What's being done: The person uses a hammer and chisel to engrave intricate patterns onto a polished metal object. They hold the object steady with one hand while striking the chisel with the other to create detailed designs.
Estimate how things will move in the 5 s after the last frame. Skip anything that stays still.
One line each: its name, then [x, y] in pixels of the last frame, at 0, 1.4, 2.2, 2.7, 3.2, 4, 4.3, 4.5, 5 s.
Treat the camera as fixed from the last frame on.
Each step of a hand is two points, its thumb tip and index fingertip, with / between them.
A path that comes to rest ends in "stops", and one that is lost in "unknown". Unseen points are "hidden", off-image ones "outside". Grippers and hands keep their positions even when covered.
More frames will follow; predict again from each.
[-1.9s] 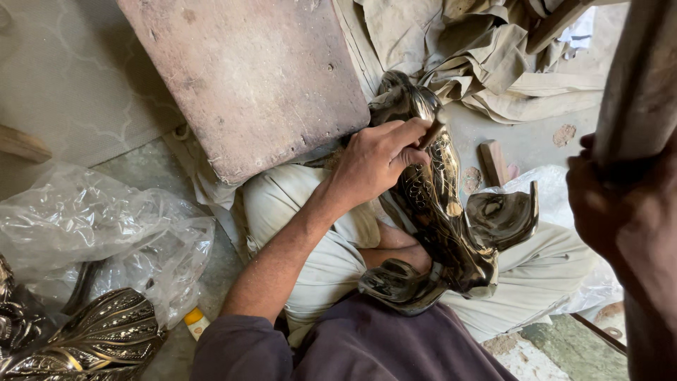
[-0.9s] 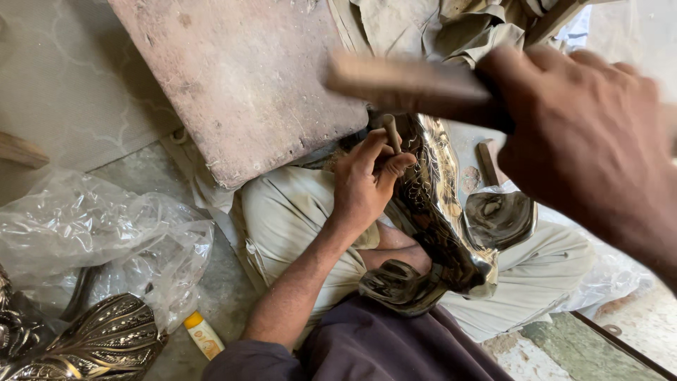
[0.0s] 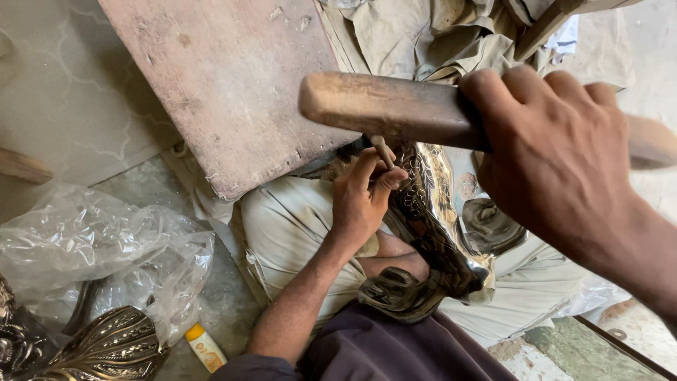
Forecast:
wooden mallet stick: [481, 119] [569, 125] [570, 151] [547, 136] [560, 110] [532, 180] [532, 222] [532, 212] [526, 192]
small chisel: [385, 156] [418, 141] [432, 153] [429, 141] [409, 149] [358, 259] [299, 236] [306, 229] [415, 171]
polished engraved metal sculpture: [434, 210] [434, 210] [434, 210] [434, 210] [434, 210] [417, 210] [416, 238] [420, 229] [438, 202]
left hand: [406, 175]/[396, 161] [431, 159]/[422, 134] [420, 168]/[437, 143] [430, 165]/[428, 137] [419, 169]/[409, 146] [379, 267]/[365, 256] [322, 241]/[309, 232] [332, 236]/[317, 227] [434, 185]/[416, 168]
right hand: [479, 124]/[487, 94] [585, 129]/[572, 101] [576, 164]/[589, 142] [561, 140]/[558, 122] [562, 133]/[564, 110] [503, 191]/[501, 184] [492, 234]/[493, 224] [494, 224]/[495, 216] [498, 217]/[499, 204]

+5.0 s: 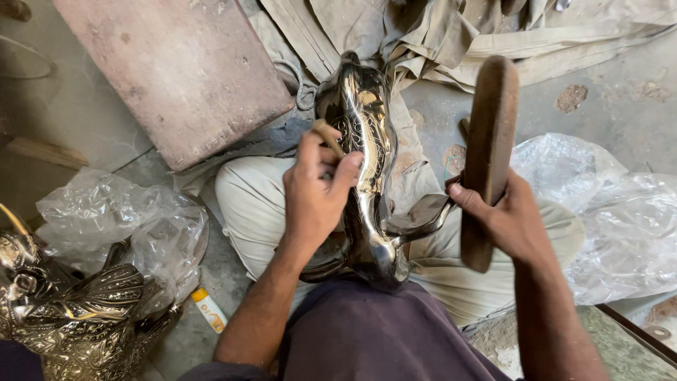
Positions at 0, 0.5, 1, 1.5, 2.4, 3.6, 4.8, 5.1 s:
wooden mallet stick: [489, 161] [497, 93] [529, 94] [524, 148] [483, 118] [495, 114] [472, 134] [496, 89]
small chisel: [333, 145] [374, 139] [407, 124] [440, 140] [379, 131] [391, 128] [383, 126] [392, 125]
left hand: [353, 157]/[337, 142] [391, 147]/[374, 132] [415, 146]/[406, 113] [426, 144]/[434, 139] [394, 146]/[375, 127] [398, 158]/[381, 141] [393, 152]/[378, 119] [400, 152]/[389, 123]
right hand: [451, 190]/[466, 178] [502, 135]/[526, 88] [513, 133]/[540, 102] [503, 199]/[517, 168] [482, 118]/[489, 105] [512, 142]/[502, 112] [475, 148]/[475, 125] [503, 130]/[498, 97]

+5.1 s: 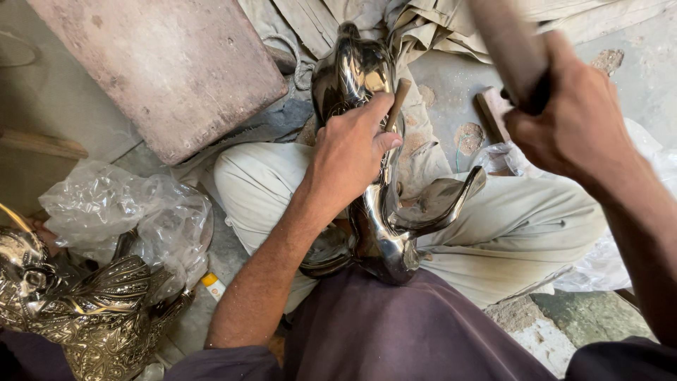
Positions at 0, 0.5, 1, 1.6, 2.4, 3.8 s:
wooden mallet stick: [518, 58] [465, 48] [410, 25] [515, 70] [539, 144] [484, 59]
small chisel: [396, 108] [351, 129] [341, 139] [388, 114] [437, 118] [367, 116]
left hand: [405, 138]/[392, 106] [376, 145]/[353, 139] [369, 145]/[347, 150] [400, 146]/[382, 126] [414, 143]/[437, 119] [386, 140]/[363, 127]
right hand: [525, 107]/[520, 67] [475, 47]/[450, 19] [466, 42]/[424, 3] [526, 89]/[509, 58] [544, 185]/[554, 149] [488, 74]/[455, 38]

